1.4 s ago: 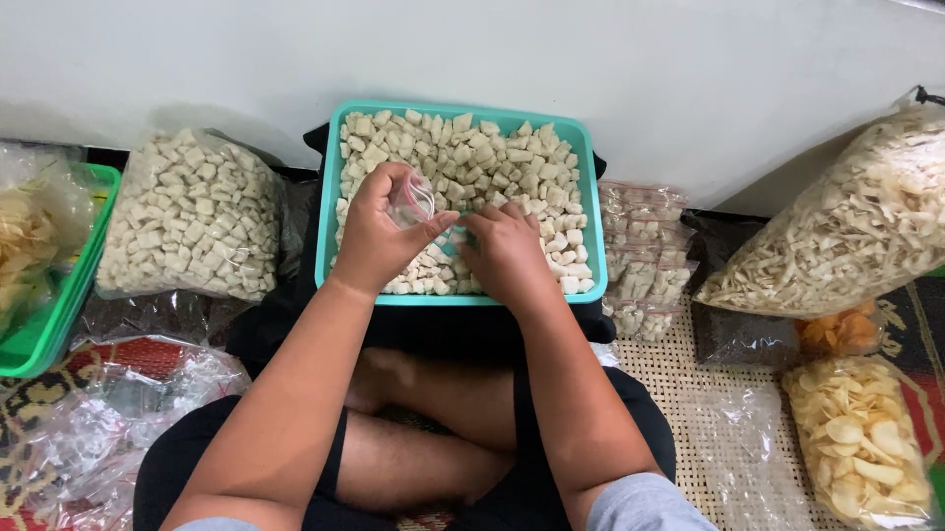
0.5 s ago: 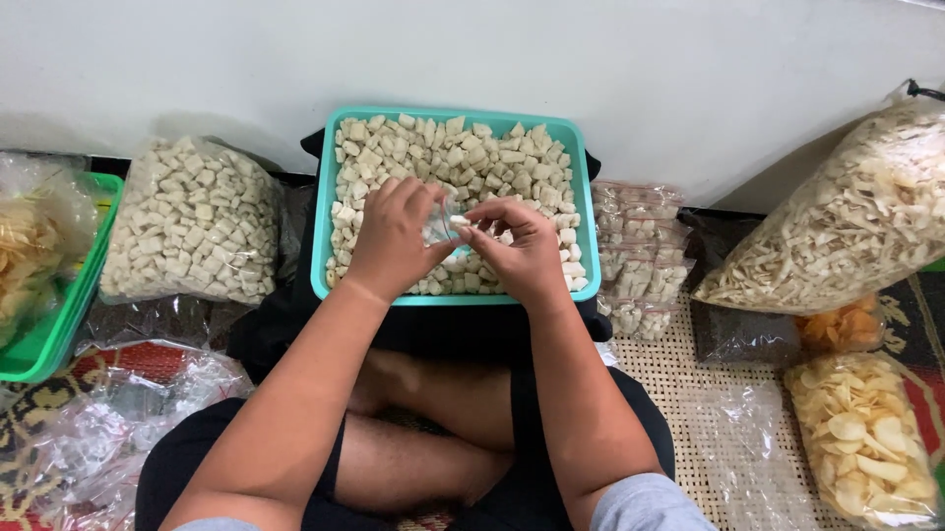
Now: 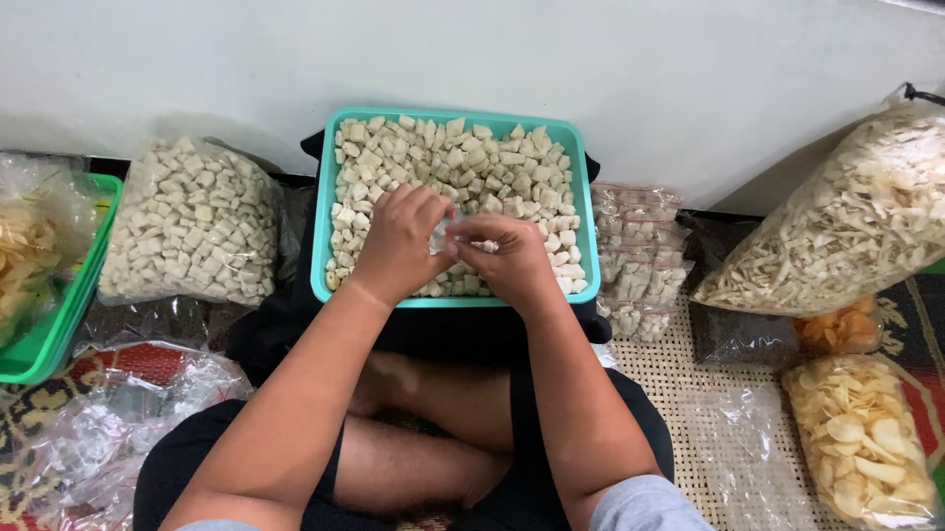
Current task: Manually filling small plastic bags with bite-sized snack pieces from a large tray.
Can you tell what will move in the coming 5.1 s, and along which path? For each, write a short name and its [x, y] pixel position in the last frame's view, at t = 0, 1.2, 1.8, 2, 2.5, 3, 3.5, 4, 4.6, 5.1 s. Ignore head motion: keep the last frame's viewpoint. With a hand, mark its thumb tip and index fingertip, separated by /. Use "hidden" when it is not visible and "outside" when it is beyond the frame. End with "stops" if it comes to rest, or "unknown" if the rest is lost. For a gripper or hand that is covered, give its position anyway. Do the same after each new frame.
small clear zip bag: [442, 233] [446, 233] [447, 232] [455, 220] [425, 182] [410, 160] [443, 201] [454, 214] [452, 212] [458, 219]
cream snack piece: hidden hidden hidden hidden [400, 205] [386, 194] [413, 220] [424, 231] stops
cream snack piece: hidden hidden hidden hidden hidden [476, 260] [508, 208] [492, 214] [494, 217] [485, 220]
left hand: [467, 246]/[450, 218] [447, 228]/[437, 208] [446, 223]/[441, 204] [437, 207]/[431, 193] [390, 181]/[394, 170] [369, 173]/[375, 160] [411, 194]/[416, 182] [427, 208]/[434, 196] [418, 207]/[426, 196] [425, 211]/[433, 202]
right hand: [446, 247]/[450, 233] [464, 249]/[456, 255] [478, 241]/[454, 257] [495, 227]/[473, 224] [490, 256]/[488, 253] [489, 268]/[480, 250] [511, 211]/[517, 192] [492, 218]/[499, 199] [499, 224]/[505, 208] [483, 232]/[491, 222]

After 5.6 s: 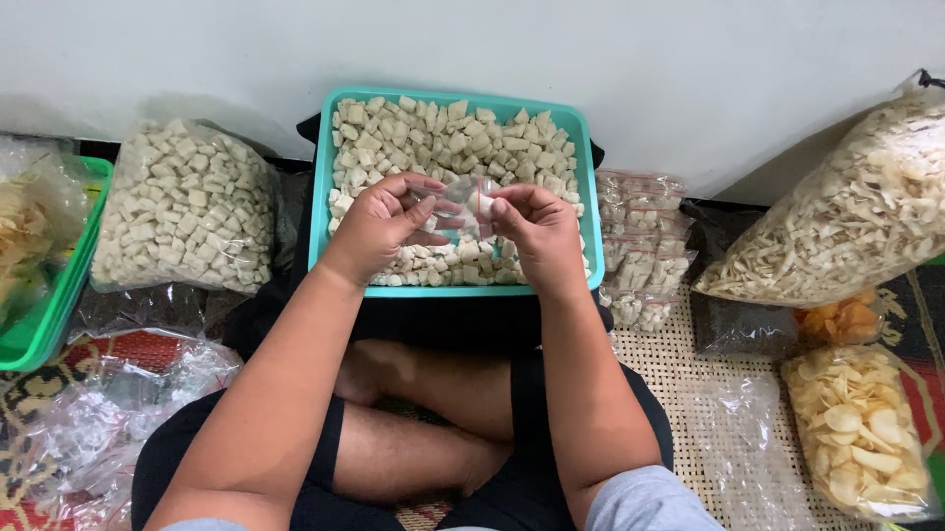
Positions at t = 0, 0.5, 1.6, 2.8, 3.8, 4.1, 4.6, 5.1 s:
small clear zip bag: [461, 205] [458, 207] [454, 215] [451, 216] [447, 219] [449, 217] [439, 205] [420, 167]
cream snack piece: [484, 205] [461, 209] [446, 221] [448, 204] [430, 201] [430, 199] hidden hidden
left hand: [431, 197]/[440, 188] [440, 208]/[441, 183] [449, 241]/[442, 179] [442, 207]/[439, 175] [448, 212]/[446, 183] [443, 203]/[444, 180] [422, 193]/[415, 155] [401, 162]/[384, 133]
right hand: [495, 202]/[494, 192] [475, 218]/[482, 208] [484, 235]/[465, 236] [474, 233]/[463, 238] [478, 236]/[466, 247] [481, 232]/[469, 246] [477, 226]/[464, 215] [481, 216]/[474, 201]

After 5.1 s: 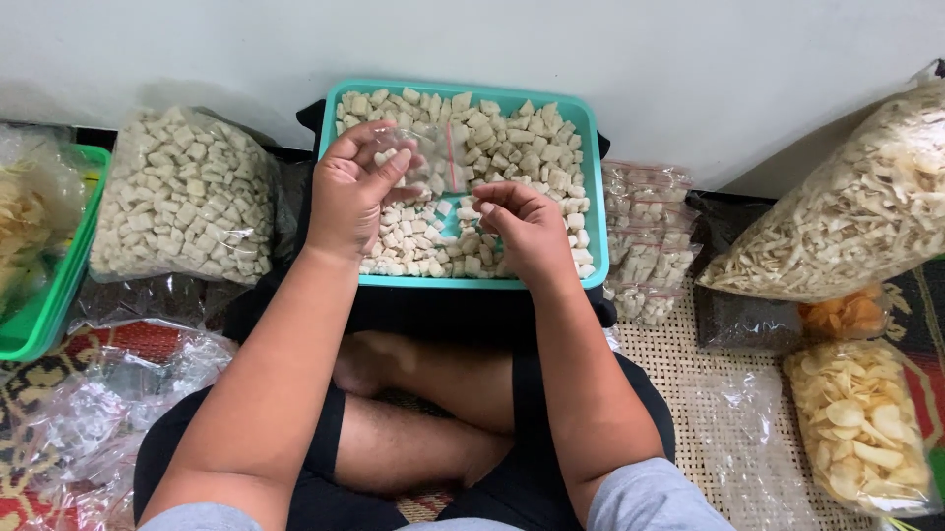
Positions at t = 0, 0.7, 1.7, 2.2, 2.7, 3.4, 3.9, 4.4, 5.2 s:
small clear zip bag: [424, 158] [416, 177] [428, 198] [430, 200] [434, 200] [433, 200] [433, 201] [434, 199] [429, 208]
cream snack piece: hidden hidden [492, 220] [478, 205] [485, 196] [482, 198] [482, 200] [469, 208] [437, 211]
left hand: [405, 152]/[388, 123] [384, 169]/[381, 158] [400, 188]/[398, 170] [405, 192]/[404, 174] [411, 192]/[408, 173] [408, 191]/[405, 172] [408, 191]/[405, 173] [408, 191]/[405, 172] [430, 222]/[417, 172]
right hand: [486, 209]/[478, 193] [538, 252]/[533, 242] [501, 233]/[498, 209] [483, 209]/[489, 193] [490, 202]/[498, 189] [488, 203]/[496, 192] [487, 204]/[494, 192] [470, 214]/[478, 200] [447, 219]/[458, 206]

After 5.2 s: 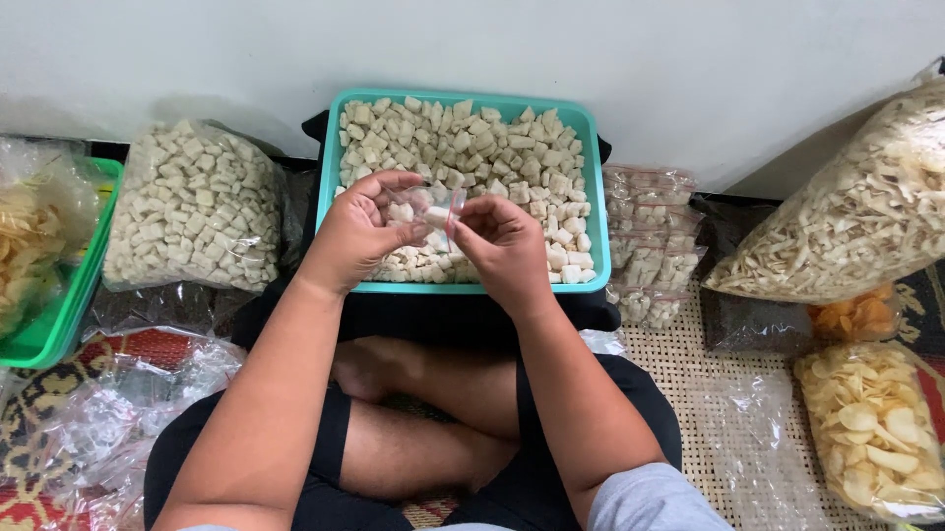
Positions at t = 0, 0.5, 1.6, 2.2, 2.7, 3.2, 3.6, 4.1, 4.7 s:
left hand: [429, 228]/[416, 178] [427, 223]/[411, 177] [408, 211]/[417, 181] [403, 194]/[406, 189] [405, 198]/[407, 197] [408, 197]/[406, 204] [428, 228]/[420, 199] [435, 242]/[434, 198] [423, 220]/[423, 209]
right hand: [446, 225]/[456, 212] [442, 233]/[446, 214] [445, 228]/[439, 211] [448, 225]/[449, 224] [453, 222]/[448, 214] [447, 227]/[447, 230] [445, 229]/[456, 246] [449, 227]/[447, 225] [443, 228]/[437, 235]

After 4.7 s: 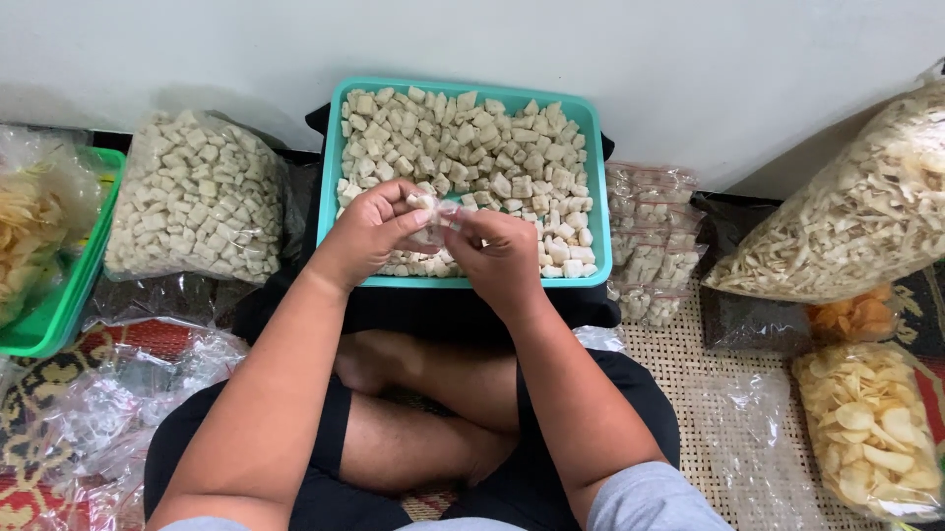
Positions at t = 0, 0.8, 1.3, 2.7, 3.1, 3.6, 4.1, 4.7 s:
small clear zip bag: [430, 218] [443, 213] [409, 178] [414, 183] [419, 184] [415, 183] [414, 183] [421, 186]
left hand: [427, 213]/[427, 202] [415, 191]/[424, 187] [381, 172]/[378, 166] [391, 174]/[385, 174] [393, 177]/[386, 175] [388, 177]/[385, 171] [389, 176]/[384, 173] [396, 179]/[390, 176]
right hand: [448, 222]/[442, 229] [470, 236]/[461, 251] [470, 214]/[459, 200] [488, 225]/[468, 210] [468, 247]/[463, 234] [456, 243]/[459, 232] [457, 227]/[456, 219] [477, 195]/[477, 185]

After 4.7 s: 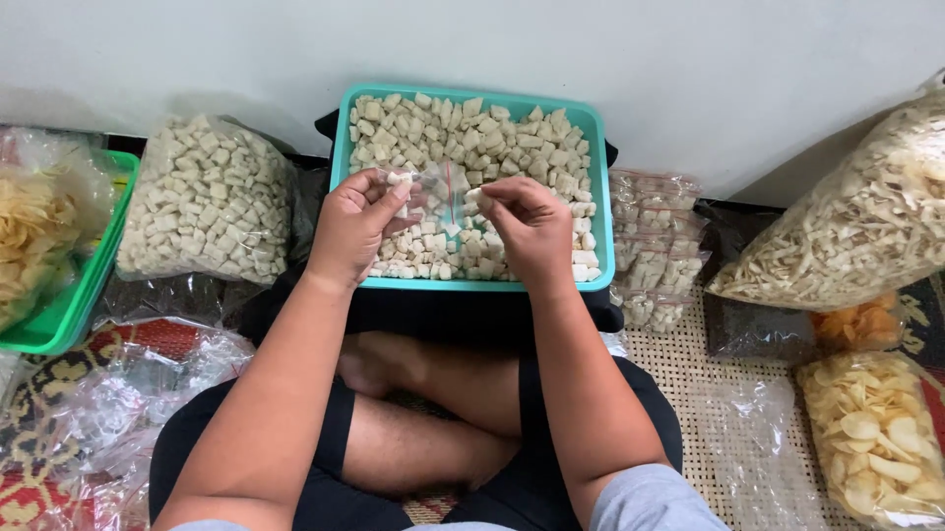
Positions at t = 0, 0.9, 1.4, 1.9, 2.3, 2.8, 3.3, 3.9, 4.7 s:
small clear zip bag: [428, 192] [441, 203] [439, 212] [437, 209] [439, 205] [447, 204] [432, 189] [414, 179] [437, 190]
cream snack piece: [474, 196] [461, 205] [450, 211] hidden hidden hidden hidden hidden hidden
left hand: [403, 184]/[397, 182] [422, 198]/[423, 188] [429, 215]/[427, 191] [435, 214]/[433, 192] [440, 214]/[438, 195] [439, 211]/[436, 197] [408, 185]/[408, 180] [385, 173]/[387, 182] [406, 180]/[410, 182]
right hand: [483, 201]/[483, 190] [467, 215]/[471, 202] [465, 218]/[468, 208] [452, 232]/[452, 215] [460, 225]/[462, 215] [472, 223]/[460, 219] [491, 199]/[477, 195] [489, 233]/[485, 214] [480, 193]/[483, 183]

